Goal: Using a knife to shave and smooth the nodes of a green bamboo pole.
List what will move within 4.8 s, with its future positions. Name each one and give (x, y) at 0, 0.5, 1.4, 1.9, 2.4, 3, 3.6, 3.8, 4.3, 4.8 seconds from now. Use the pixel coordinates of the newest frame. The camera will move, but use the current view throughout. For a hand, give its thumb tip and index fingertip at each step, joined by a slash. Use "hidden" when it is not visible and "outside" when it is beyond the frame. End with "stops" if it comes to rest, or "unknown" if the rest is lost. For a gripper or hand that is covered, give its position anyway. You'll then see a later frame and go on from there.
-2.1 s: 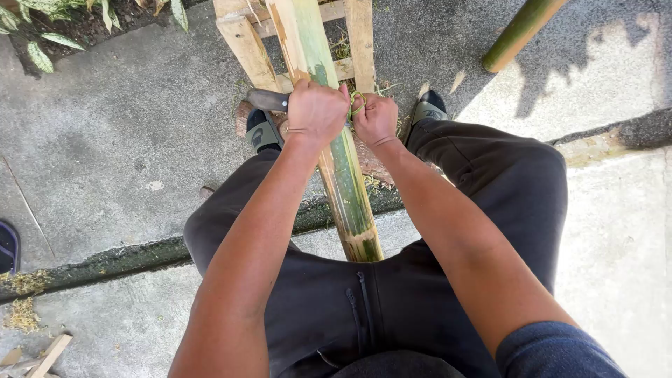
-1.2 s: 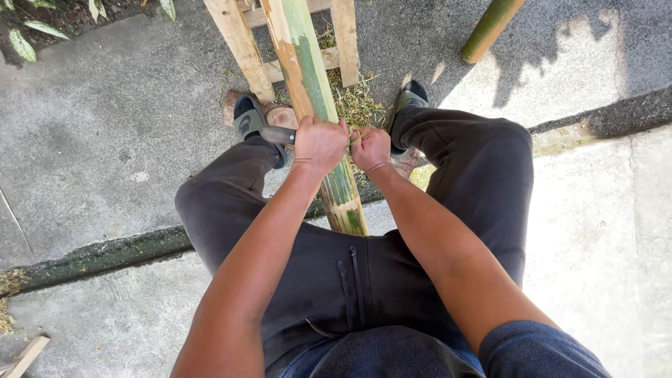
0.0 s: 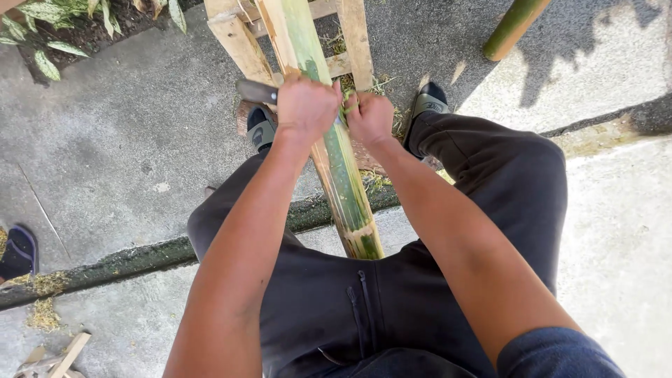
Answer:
knife with dark wooden handle: (307, 105) (305, 82) (314, 94) (312, 106) (307, 92) (302, 91) (308, 104) (306, 100) (312, 112) (311, 112)
left hand: (340, 86)/(321, 106) (337, 71)/(321, 92) (344, 86)/(324, 105) (344, 98)/(328, 115) (339, 91)/(318, 106) (335, 78)/(317, 97) (340, 97)/(322, 114) (341, 90)/(323, 109) (343, 103)/(328, 120) (343, 99)/(324, 117)
right hand: (350, 94)/(354, 107) (350, 78)/(350, 92) (354, 93)/(358, 111) (355, 103)/(356, 116) (349, 98)/(352, 117) (347, 89)/(348, 102) (350, 103)/(354, 118) (352, 99)/(354, 114) (353, 110)/(355, 125) (353, 106)/(356, 122)

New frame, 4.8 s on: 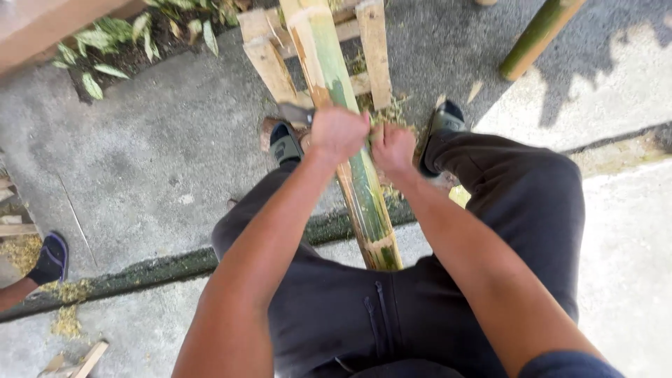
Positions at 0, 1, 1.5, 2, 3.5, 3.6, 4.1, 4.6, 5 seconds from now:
knife with dark wooden handle: (336, 126) (343, 200) (335, 150) (346, 175) (345, 163) (347, 170) (349, 196) (353, 221) (357, 239)
left hand: (368, 114)/(349, 131) (372, 188)/(355, 201) (369, 140)/(350, 152) (374, 165)/(358, 178) (381, 156)/(360, 166) (379, 162)/(357, 175) (379, 184)/(361, 197) (380, 206)/(363, 219) (383, 224)/(367, 235)
right hand: (377, 120)/(379, 136) (380, 189)/(381, 196) (373, 146)/(374, 158) (381, 168)/(384, 179) (379, 158)/(382, 171) (379, 165)/(383, 175) (382, 184)/(384, 194) (384, 207)/(386, 215) (385, 225)/(388, 234)

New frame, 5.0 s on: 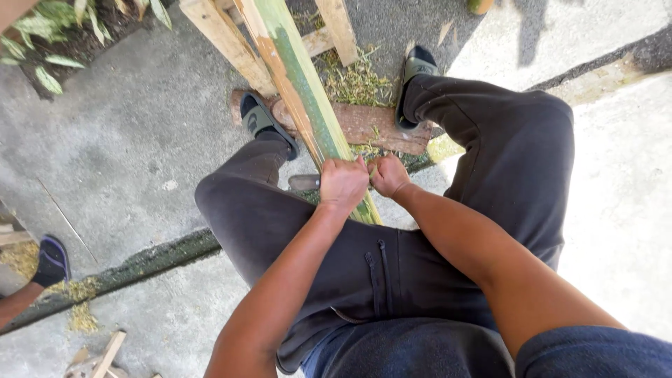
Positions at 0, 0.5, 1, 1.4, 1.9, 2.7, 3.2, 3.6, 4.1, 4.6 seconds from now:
knife with dark wooden handle: (341, 183) (322, 119) (319, 126) (322, 152) (312, 123) (325, 156) (310, 136) (327, 126) (320, 131) (328, 137)
left hand: (363, 162)/(349, 176) (351, 99)/(335, 116) (347, 104)/(332, 123) (348, 131)/(334, 150) (344, 103)/(327, 120) (349, 134)/(337, 150) (337, 113)/(325, 135) (352, 106)/(338, 124) (345, 109)/(334, 127) (353, 122)/(343, 137)
right hand: (368, 166)/(373, 176) (355, 110)/(362, 124) (356, 111)/(362, 123) (359, 133)/(365, 145) (353, 108)/(359, 121) (360, 135)/(368, 147) (352, 111)/(358, 120) (355, 100)/(359, 121) (349, 107)/(357, 124) (357, 121)/(358, 135)

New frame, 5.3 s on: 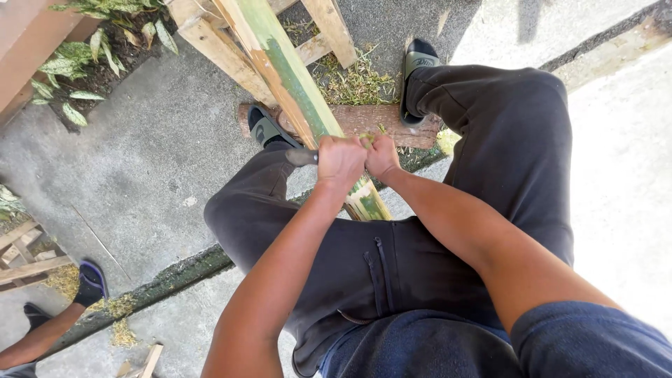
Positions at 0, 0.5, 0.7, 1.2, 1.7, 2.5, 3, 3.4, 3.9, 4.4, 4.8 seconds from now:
knife with dark wooden handle: (336, 159) (337, 147) (340, 157) (332, 140) (335, 152) (339, 164) (330, 154) (333, 168) (327, 157) (330, 167) (331, 182)
left hand: (360, 142)/(349, 149) (356, 132)/(349, 150) (356, 143)/(352, 151) (351, 137)/(349, 147) (355, 136)/(348, 142) (354, 151)/(352, 161) (351, 136)/(345, 153) (355, 150)/(347, 167) (351, 143)/(342, 160) (350, 149)/(340, 167) (349, 165)/(340, 181)
right hand: (362, 136)/(364, 149) (356, 129)/(364, 143) (358, 136)/(366, 149) (358, 126)/(359, 139) (355, 133)/(359, 144) (359, 145)/(363, 156) (360, 135)/(364, 151) (364, 146)/(369, 159) (361, 134)/(367, 151) (360, 145)/(369, 159) (361, 157)/(369, 169)

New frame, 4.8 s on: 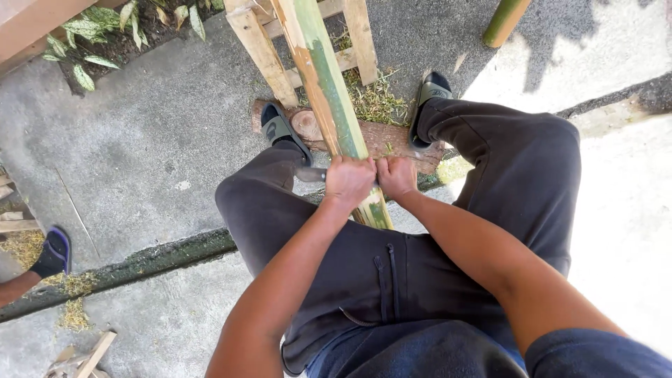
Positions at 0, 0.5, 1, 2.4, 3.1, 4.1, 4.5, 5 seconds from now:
knife with dark wooden handle: (348, 175) (341, 172) (347, 177) (369, 198) (314, 130) (304, 102) (293, 27) (295, 24)
left hand: (370, 161)/(357, 175) (367, 158)/(352, 171) (372, 159)/(359, 172) (380, 187)/(372, 194) (324, 123)/(314, 141) (319, 76)/(313, 103) outside/(303, 24) outside/(305, 24)
right hand: (380, 157)/(384, 170) (376, 151)/(382, 167) (383, 157)/(387, 168) (389, 177)/(398, 190) (401, 112)/(416, 110) (329, 46)/(356, 58) outside/(345, 20) outside/(344, 18)

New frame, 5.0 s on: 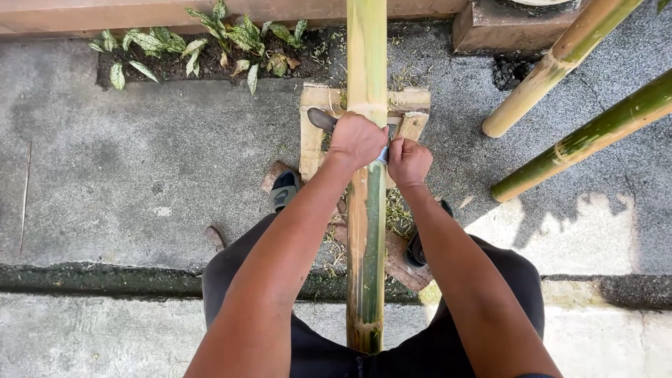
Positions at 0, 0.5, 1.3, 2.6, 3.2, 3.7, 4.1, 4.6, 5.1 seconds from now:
knife with dark wooden handle: (359, 140) (356, 151) (353, 176) (345, 233) (345, 248) (344, 249) (344, 265) (336, 291) (339, 283)
left hand: (386, 132)/(367, 144) (382, 143)/(365, 157) (381, 170)/(360, 187) (373, 229)/(352, 243) (373, 247)/(352, 258) (372, 248)/(350, 262) (369, 261)/(350, 272) (364, 285)/(348, 293) (358, 272)/(337, 288)
right hand: (398, 134)/(397, 152) (397, 145)/(396, 159) (394, 170)/(393, 185) (387, 228)/(386, 241) (386, 244)/(385, 256) (385, 247)/(385, 256) (383, 260)/(383, 269) (378, 282)/(379, 293) (408, 262)/(413, 268)

